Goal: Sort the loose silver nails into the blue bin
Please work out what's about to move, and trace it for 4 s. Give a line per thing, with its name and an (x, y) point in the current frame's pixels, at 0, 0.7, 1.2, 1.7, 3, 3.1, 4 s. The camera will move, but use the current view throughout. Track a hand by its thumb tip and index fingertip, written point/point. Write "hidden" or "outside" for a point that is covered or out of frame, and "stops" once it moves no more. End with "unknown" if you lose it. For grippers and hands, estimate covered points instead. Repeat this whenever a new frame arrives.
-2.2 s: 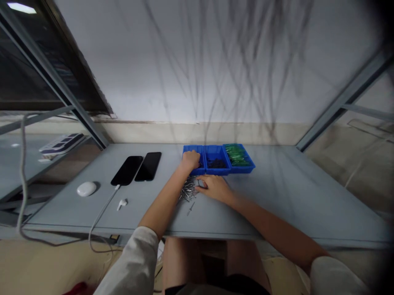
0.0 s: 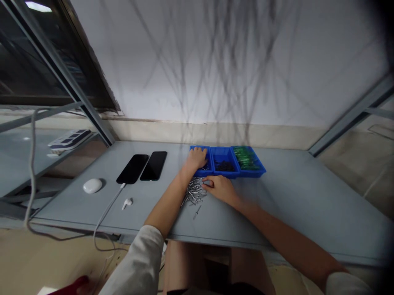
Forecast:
silver nail: hidden (203, 184) (205, 176) (216, 168) hidden hidden hidden
left hand: (208, 160)/(204, 152) (207, 163)/(205, 156) (203, 157)/(203, 156) (202, 155)/(202, 157) (203, 151)/(204, 154) unknown
right hand: (204, 185)/(202, 182) (205, 186)/(203, 186) (207, 176)/(207, 177) (219, 164)/(217, 162) (205, 192)/(202, 191) stops

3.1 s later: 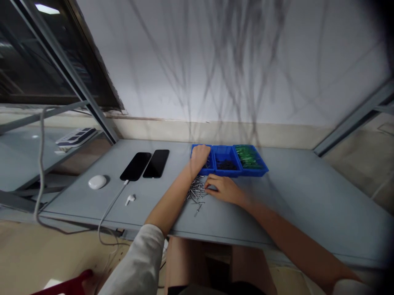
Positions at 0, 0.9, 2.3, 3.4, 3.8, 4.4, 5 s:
silver nail: hidden (203, 187) (205, 175) (214, 168) hidden hidden hidden
silver nail: hidden hidden hidden hidden hidden (205, 192) (207, 183)
right hand: (207, 190)/(205, 190) (206, 187)/(204, 188) (209, 175)/(205, 177) (215, 172)/(211, 167) (208, 184)/(205, 185) (208, 192)/(206, 194) (208, 182)/(208, 183)

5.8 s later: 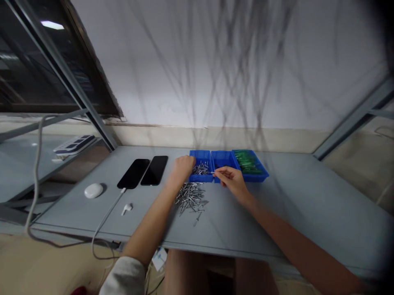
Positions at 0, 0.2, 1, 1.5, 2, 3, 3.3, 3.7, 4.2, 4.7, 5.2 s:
silver nail: hidden hidden hidden hidden (203, 205) (219, 169) (218, 171) (209, 173) hidden hidden hidden
left hand: (192, 161)/(191, 163) (188, 161)/(186, 165) (183, 169)/(184, 170) (183, 169)/(185, 171) (184, 170)/(185, 171) (185, 174)/(182, 179) stops
right hand: (216, 172)/(214, 172) (212, 177)/(208, 172) (209, 204)/(206, 203) (212, 200)/(209, 201) (207, 208)/(205, 207) (217, 171)/(214, 167) (216, 173)/(215, 173) (212, 176)/(211, 172) (207, 195)/(204, 196) (208, 202)/(205, 204) (208, 201)/(205, 202)

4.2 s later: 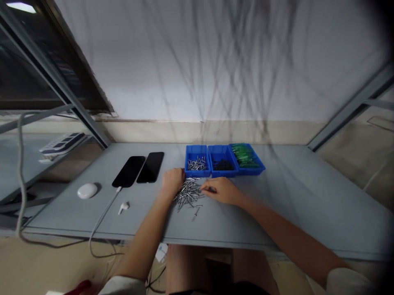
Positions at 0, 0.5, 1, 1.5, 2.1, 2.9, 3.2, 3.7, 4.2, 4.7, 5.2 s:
silver nail: hidden hidden (200, 195) (202, 191) (209, 163) hidden hidden hidden hidden hidden hidden
silver nail: hidden hidden hidden hidden hidden hidden (199, 205) (201, 193) (220, 157) (207, 167) hidden
left hand: (182, 172)/(181, 175) (182, 171)/(181, 175) (184, 171)/(181, 175) (184, 175)/(180, 181) (188, 178)/(184, 181) stops
right hand: (204, 190)/(201, 191) (206, 197)/(203, 198) (205, 196)/(203, 197) (205, 193)/(204, 195) (215, 164)/(215, 165) (204, 192)/(202, 190) (203, 209)/(201, 206) (204, 194)/(205, 194) (227, 158)/(228, 156) (211, 170)/(210, 166) (205, 182)/(202, 181)

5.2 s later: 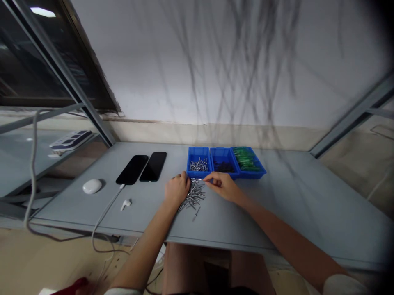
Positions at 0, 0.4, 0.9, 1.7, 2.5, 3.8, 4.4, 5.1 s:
silver nail: hidden hidden (201, 198) (203, 187) (207, 169) hidden hidden hidden
silver nail: hidden hidden hidden hidden hidden (206, 190) (210, 183) (205, 167)
right hand: (206, 183)/(203, 182) (205, 191)/(202, 189) (204, 200)/(203, 197) (205, 188)/(204, 189) (213, 169)/(213, 170) (211, 192)/(207, 192) (211, 192)/(208, 194) (208, 169)/(208, 169)

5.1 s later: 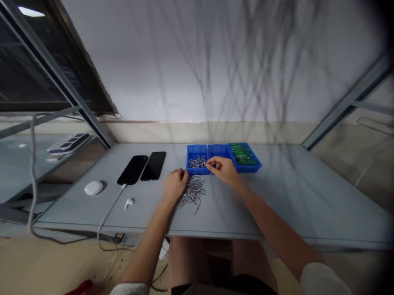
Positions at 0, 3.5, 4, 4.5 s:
right hand: (207, 165)/(206, 165) (207, 168)/(204, 167) (200, 179)/(198, 178) (199, 179)/(197, 178)

